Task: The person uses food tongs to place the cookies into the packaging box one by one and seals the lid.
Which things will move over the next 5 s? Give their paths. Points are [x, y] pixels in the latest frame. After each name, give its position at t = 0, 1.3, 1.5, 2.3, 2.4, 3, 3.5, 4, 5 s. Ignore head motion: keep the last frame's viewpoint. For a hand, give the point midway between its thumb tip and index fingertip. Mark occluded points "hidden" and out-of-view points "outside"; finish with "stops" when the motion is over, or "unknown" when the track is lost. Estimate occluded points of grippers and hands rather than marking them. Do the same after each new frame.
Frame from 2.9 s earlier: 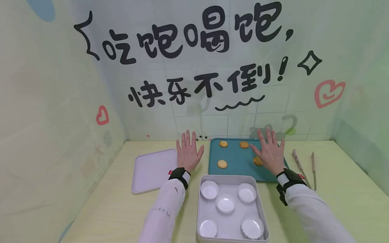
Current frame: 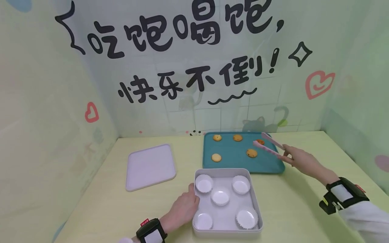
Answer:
pink food tongs: [275, 150] [230, 155] [230, 155] [228, 154] [228, 153] [223, 170] [219, 179] [218, 180] [262, 151]
plain pale round cookie: [216, 157] [216, 157] [216, 157] [215, 155] [215, 154] [206, 172] [204, 182] [203, 186] [203, 186]
right hand: [274, 155] [232, 157] [231, 157] [232, 157] [232, 156] [228, 170] [224, 179] [223, 179] [264, 155]

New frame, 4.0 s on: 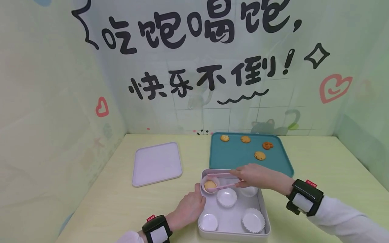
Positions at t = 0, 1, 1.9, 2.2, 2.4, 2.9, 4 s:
pink food tongs: [227, 181] [273, 154] [274, 155] [274, 155] [274, 154] [266, 156] [262, 183]
chocolate chip cookie: [260, 156] [260, 156] [260, 154] [260, 154] [259, 153] [250, 156] [249, 184]
right hand: [231, 181] [275, 158] [276, 160] [277, 160] [277, 159] [273, 162] [268, 184]

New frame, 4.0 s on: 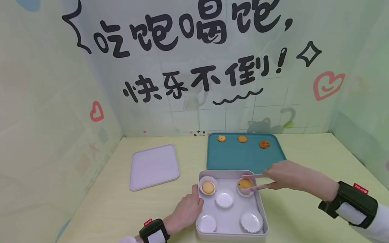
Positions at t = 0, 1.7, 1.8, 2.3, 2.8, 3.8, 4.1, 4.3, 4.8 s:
pink food tongs: [258, 182] [277, 144] [278, 143] [276, 145] [275, 145] [260, 149] [249, 165] [245, 176] [241, 192]
pretzel-shaped cookie: [264, 144] [264, 144] [264, 144] [264, 144] [263, 143] [243, 148] [230, 165] [226, 178] [223, 195]
right hand: [264, 184] [279, 150] [280, 150] [278, 150] [277, 150] [264, 155] [255, 169] [253, 178] [248, 190]

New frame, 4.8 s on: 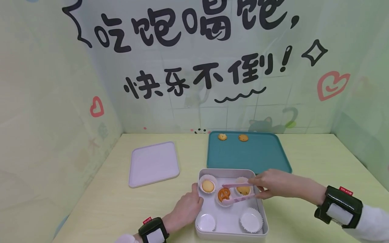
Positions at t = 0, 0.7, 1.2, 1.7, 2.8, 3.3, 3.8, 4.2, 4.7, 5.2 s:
pink food tongs: [242, 192] [241, 181] [255, 142] [256, 140] [255, 140] [254, 140] [245, 153] [234, 191] [225, 212] [225, 211]
chocolate chip cookie: [243, 138] [243, 138] [243, 138] [243, 138] [243, 138] [241, 137] [227, 151] [213, 193] [207, 218] [207, 221]
right hand: [249, 190] [248, 181] [261, 150] [260, 145] [256, 146] [258, 146] [252, 159] [241, 191] [234, 209] [232, 207]

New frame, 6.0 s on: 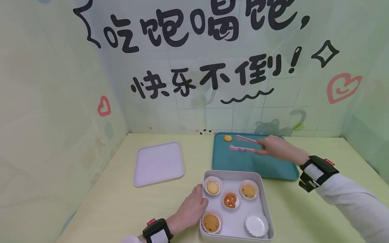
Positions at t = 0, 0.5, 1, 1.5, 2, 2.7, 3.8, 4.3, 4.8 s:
pink food tongs: [247, 145] [242, 141] [239, 140] [237, 142] [241, 142] [260, 171] [275, 215] [278, 200] [301, 151]
golden swirl cookie: [228, 138] [228, 138] [228, 138] [226, 139] [228, 140] [240, 171] [258, 220] [256, 223] [256, 223]
right hand: [253, 152] [246, 146] [241, 146] [240, 146] [246, 148] [268, 176] [282, 215] [284, 201] [302, 161]

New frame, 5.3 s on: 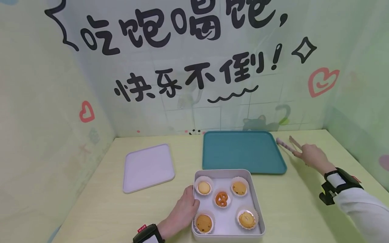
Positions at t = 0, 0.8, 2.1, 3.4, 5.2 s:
pink food tongs: [293, 146] [291, 149] [293, 155] stops
pale lilac square box lid: [149, 168] [149, 168] [148, 166] [158, 157] [228, 146]
left hand: [194, 190] [193, 189] [154, 170] [135, 170] [191, 158]
right hand: [286, 143] [285, 151] [243, 179] [243, 179] unknown

